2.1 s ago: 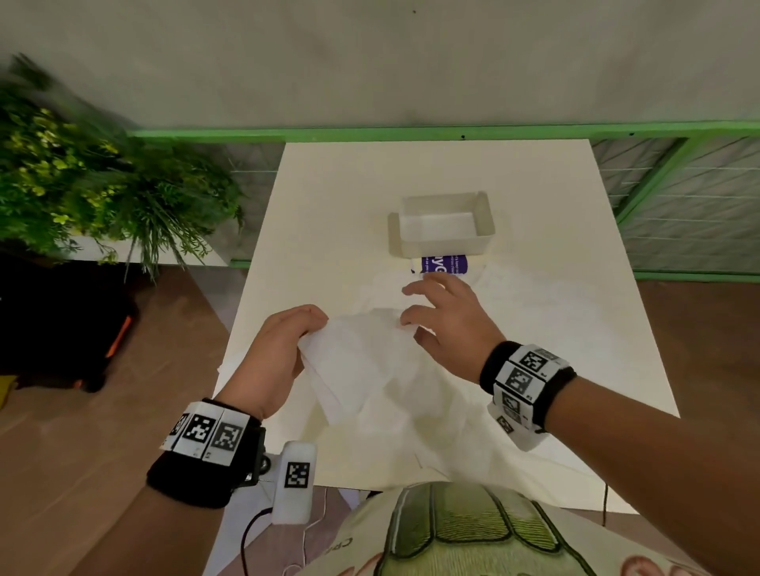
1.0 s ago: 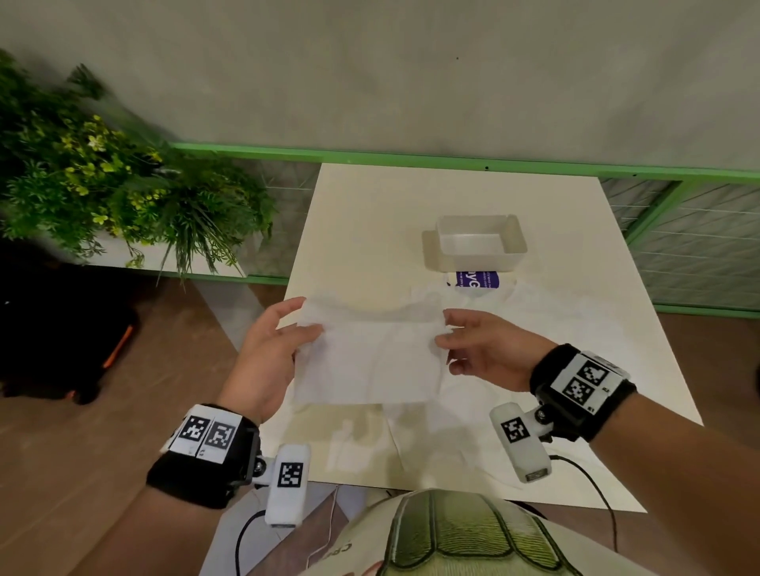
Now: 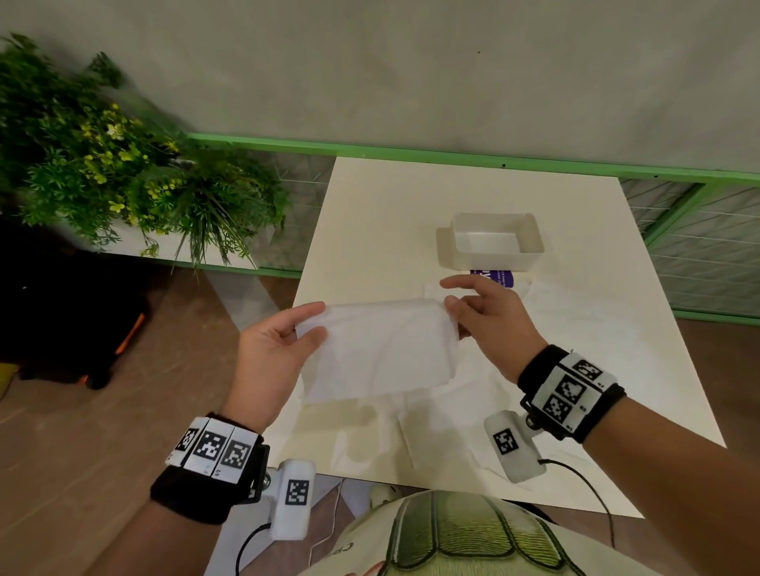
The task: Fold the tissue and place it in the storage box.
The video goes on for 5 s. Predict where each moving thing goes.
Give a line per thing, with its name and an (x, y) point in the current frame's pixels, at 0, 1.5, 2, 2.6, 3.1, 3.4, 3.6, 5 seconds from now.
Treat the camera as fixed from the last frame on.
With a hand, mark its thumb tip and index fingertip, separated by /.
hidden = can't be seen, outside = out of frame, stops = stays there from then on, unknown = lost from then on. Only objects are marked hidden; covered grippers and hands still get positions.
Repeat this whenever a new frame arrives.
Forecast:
white tissue: (378, 349) (349, 356) (339, 382) (330, 351) stops
left hand: (325, 329)/(322, 300) (295, 348)/(294, 350) (279, 373)/(282, 391) (287, 358)/(276, 350) (433, 384)/(425, 378) (458, 397)/(448, 383) (437, 405)/(428, 398) (428, 313)/(412, 278)
right hand: (449, 298)/(442, 287) (397, 330)/(404, 325) (371, 340)/(370, 326) (378, 300)/(380, 286) (561, 361)/(554, 360) (601, 394)/(593, 394) (601, 390)/(593, 391) (530, 268)/(521, 221)

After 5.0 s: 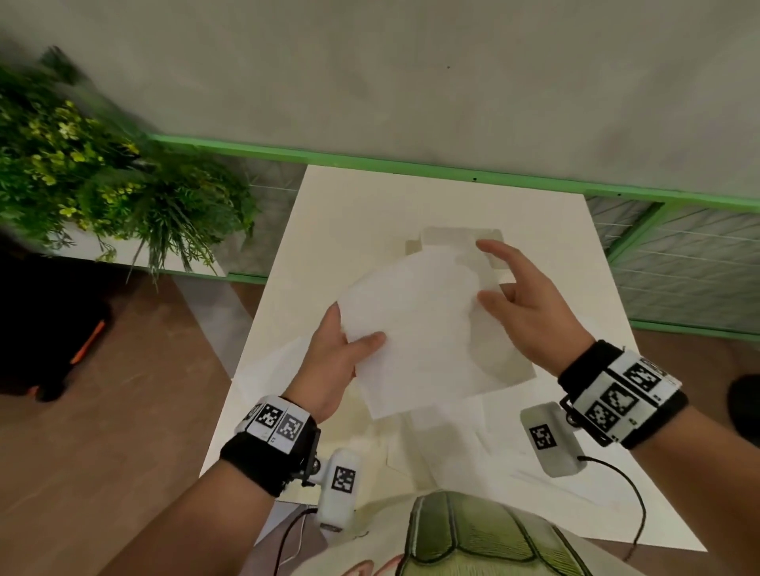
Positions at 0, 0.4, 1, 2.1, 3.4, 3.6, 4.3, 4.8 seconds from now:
white tissue: (430, 330) (402, 314) (391, 343) (293, 372) (291, 366) stops
left hand: (383, 336)/(369, 298) (349, 321)/(316, 271) (337, 334)/(338, 317) (263, 400)/(257, 390) (393, 400)/(388, 386) (444, 453)/(451, 414) (454, 448)/(455, 438) (462, 394)/(454, 368)
right hand: (484, 292)/(475, 246) (474, 299)/(457, 262) (465, 266)/(443, 291) (336, 352)/(335, 350) (538, 387)/(534, 384) (566, 412)/(561, 409) (511, 437)/(494, 422) (495, 335)/(504, 347)

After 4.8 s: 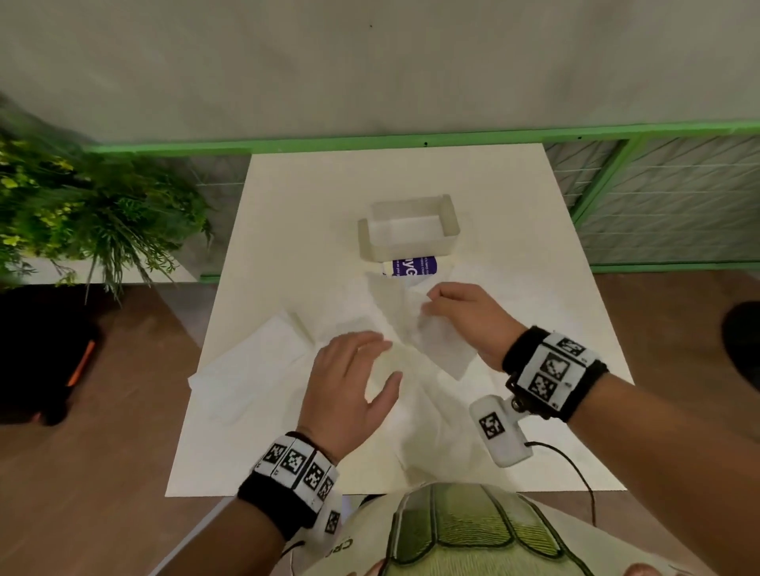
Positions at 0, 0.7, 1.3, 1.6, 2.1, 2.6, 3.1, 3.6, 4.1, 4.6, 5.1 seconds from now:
white tissue: (425, 323) (342, 345) (275, 398) (242, 367) stops
white tissue: hidden hidden hidden hidden hidden hidden hidden (447, 382) (394, 326) (334, 328) (332, 347)
left hand: (395, 372)/(386, 347) (337, 362)/(336, 369) (238, 416)/(239, 419) (198, 389)/(190, 383) (220, 411)/(221, 392) (314, 400)/(316, 389) (408, 449)/(411, 426) (415, 403)/(413, 407) (335, 311)/(336, 290) (318, 352)/(314, 368) (294, 351)/(300, 352)
right hand: (424, 309)/(433, 320) (345, 346)/(327, 285) (303, 371)/(302, 364) (277, 348)/(280, 343) (284, 344)/(291, 344) (427, 323)/(432, 325) (519, 382)/(519, 383) (484, 398)/(473, 372) (397, 325)/(395, 317) (329, 315)/(333, 265) (339, 325)/(356, 327)

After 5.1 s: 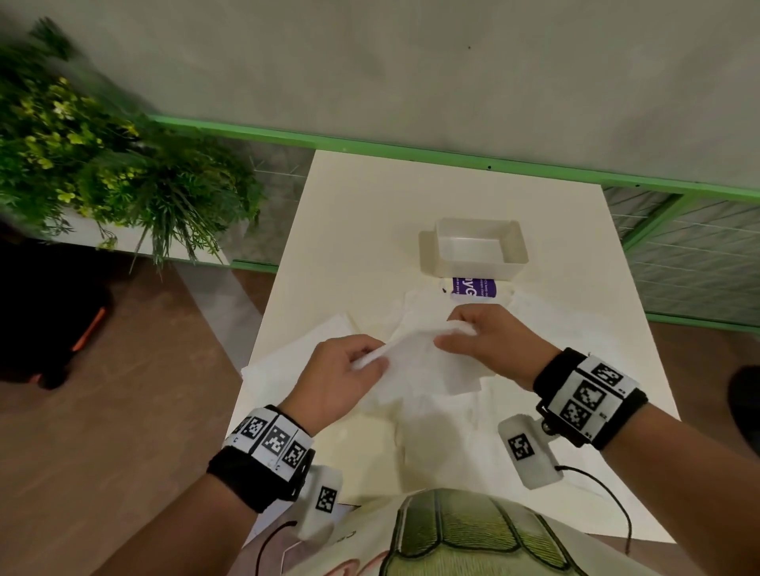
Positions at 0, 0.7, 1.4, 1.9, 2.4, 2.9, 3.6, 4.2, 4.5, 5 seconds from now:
white tissue: (422, 360) (340, 382) (308, 366) (302, 370) (307, 364) (306, 357) stops
white tissue: hidden hidden hidden hidden hidden hidden (527, 385) (531, 356) (518, 341) (423, 349)
left hand: (384, 358)/(392, 361) (283, 360)/(280, 387) (254, 382)/(239, 367) (252, 384)/(249, 395) (254, 386)/(252, 389) (325, 392)/(329, 375) (510, 436)/(519, 407) (524, 338)/(522, 329) (500, 358)/(470, 302) (406, 353)/(404, 350)
right hand: (436, 340)/(451, 344) (369, 354)/(372, 357) (341, 333)/(337, 313) (336, 370)/(321, 357) (357, 365)/(337, 342) (541, 432)/(531, 405) (542, 450)/(536, 406) (554, 373)/(558, 383) (514, 309)/(513, 282) (414, 358)/(409, 292)

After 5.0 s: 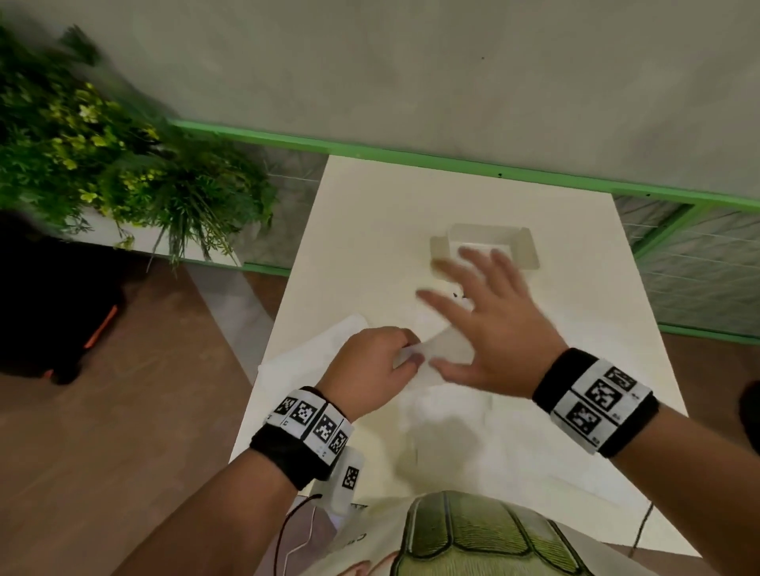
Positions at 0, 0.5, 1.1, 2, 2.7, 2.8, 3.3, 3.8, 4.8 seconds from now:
white tissue: (437, 350) (355, 390) (318, 365) (319, 357) stops
white tissue: hidden hidden hidden hidden (552, 403) (552, 403) (525, 388) (500, 353) (465, 339)
left hand: (421, 354)/(419, 350) (307, 391)/(311, 388) (270, 375)/(263, 358) (466, 379)/(468, 354) (498, 432)/(501, 424) (500, 429)/(503, 427) (526, 418)/(514, 409) (491, 319)/(486, 307) (452, 362)/(434, 343)
right hand: (431, 358)/(426, 293) (383, 370)/(381, 365) (353, 343)/(357, 337) (562, 445)/(563, 406) (571, 452)/(562, 410) (572, 443)/(564, 406) (538, 445)/(534, 395) (514, 365)/(531, 384) (458, 332)/(449, 336)

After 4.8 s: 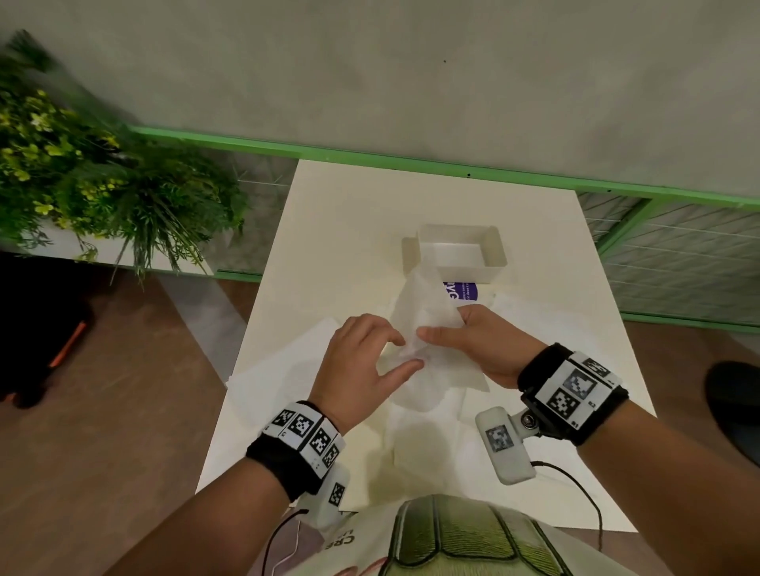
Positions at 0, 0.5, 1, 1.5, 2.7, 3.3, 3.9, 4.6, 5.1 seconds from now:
white tissue: (430, 338) (409, 383) (377, 407) (314, 380) hidden hidden hidden hidden hidden
stack of folded white tissues: hidden hidden hidden hidden (292, 360) (430, 315) (468, 246) (469, 260) (465, 264)
left hand: (417, 361)/(400, 344) (401, 391)/(390, 390) (347, 396)/(335, 409) (270, 386)/(260, 383) (259, 377)/(248, 375) (391, 333)/(399, 322) (433, 254)/(419, 218) (441, 265)/(442, 256) (438, 269)/(437, 261)
right hand: (420, 331)/(413, 336) (410, 412)/(390, 354) (407, 375)/(405, 373) (347, 340)/(364, 346) (319, 342)/(324, 327) (458, 304)/(447, 289) (507, 248)/(519, 235) (507, 269)/(500, 257) (507, 280)/(500, 271)

